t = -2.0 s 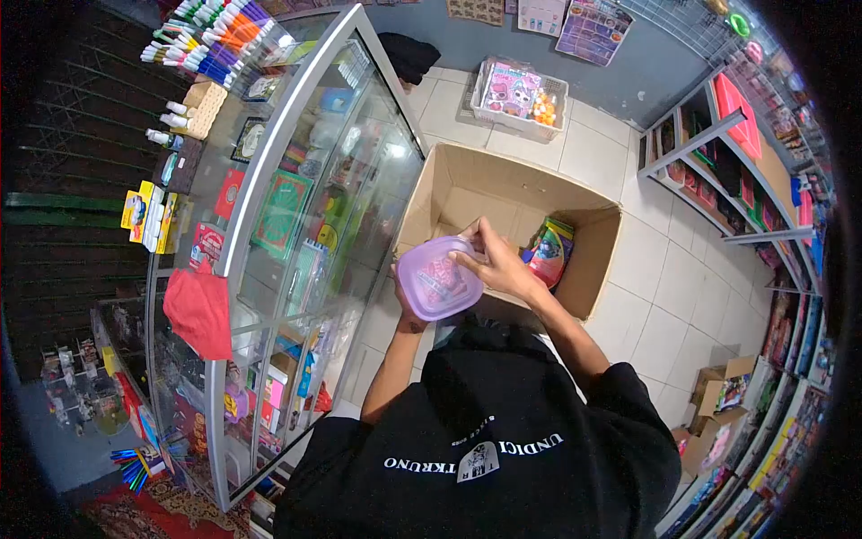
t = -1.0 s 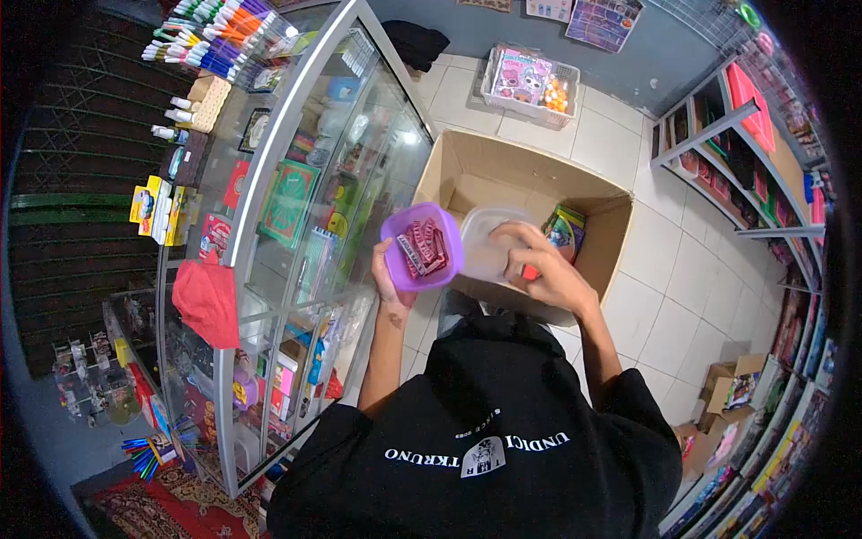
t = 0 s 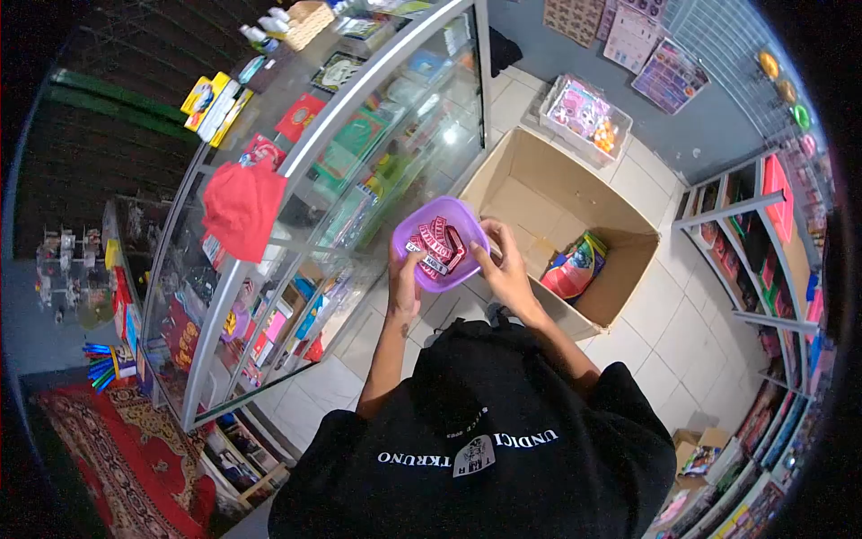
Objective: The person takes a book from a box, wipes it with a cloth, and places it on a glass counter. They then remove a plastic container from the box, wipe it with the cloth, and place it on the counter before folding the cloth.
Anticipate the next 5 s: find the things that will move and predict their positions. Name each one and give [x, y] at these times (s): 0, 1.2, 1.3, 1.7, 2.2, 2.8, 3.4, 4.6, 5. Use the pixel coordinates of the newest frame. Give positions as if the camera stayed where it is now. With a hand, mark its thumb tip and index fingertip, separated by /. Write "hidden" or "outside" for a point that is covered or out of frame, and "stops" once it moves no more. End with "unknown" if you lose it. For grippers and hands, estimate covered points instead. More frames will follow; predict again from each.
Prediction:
purple plastic container with red badges: [440, 244] [286, 402] [283, 409] [299, 426] [251, 403] [210, 369] [202, 358] [194, 351] [205, 348]
left hand: [423, 252]/[416, 231] [299, 382]/[295, 369] [296, 391]/[294, 378] [311, 414]/[308, 406] [264, 405]/[265, 401] [239, 378]/[229, 377] [239, 370]/[231, 366] [230, 361]/[219, 361] [240, 359]/[228, 361]
right hand: [476, 249]/[483, 223] [319, 383]/[299, 366] [310, 382]/[299, 361] [336, 394]/[342, 381] [284, 375]/[284, 363] [249, 356]/[247, 347] [246, 360]/[239, 352] [236, 332]/[246, 333] [233, 331]/[240, 327]

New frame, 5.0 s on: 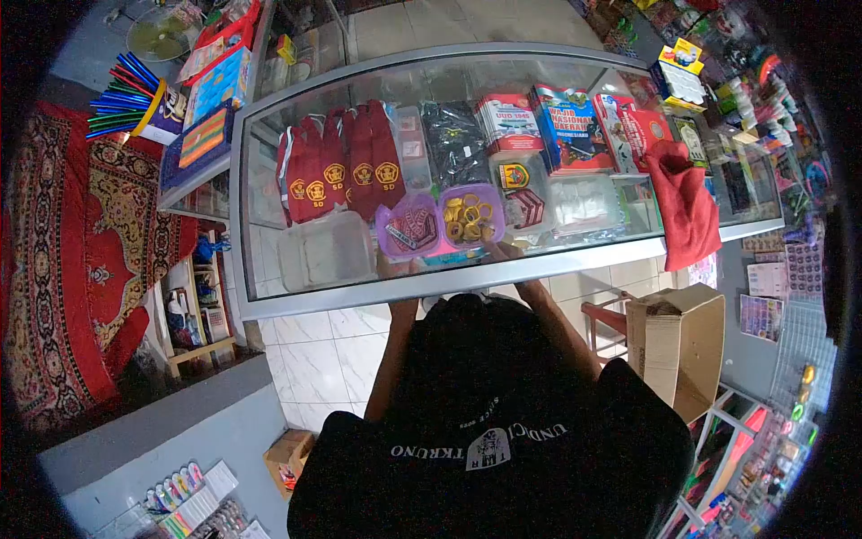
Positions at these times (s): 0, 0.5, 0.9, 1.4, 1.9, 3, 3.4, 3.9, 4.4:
red cloth: [683, 205] [683, 205] [683, 205] [683, 205] [683, 205] [658, 211] [668, 214] [664, 219] [643, 213]
left hand: [412, 265]/[385, 251] [412, 278]/[396, 263] [419, 309]/[415, 308] [396, 340]/[392, 340] [694, 285]/[694, 266] [645, 202]/[649, 171] [630, 259]/[654, 219] [694, 202]/[691, 186] [599, 215]/[625, 210]
right hand: [484, 247]/[482, 245] [485, 270]/[484, 261] [533, 315]/[530, 318] [518, 399]/[513, 403] [669, 287]/[657, 281] [676, 271]/[685, 264] [679, 293]/[693, 279] [750, 238]/[737, 224] [680, 274]/[687, 255]

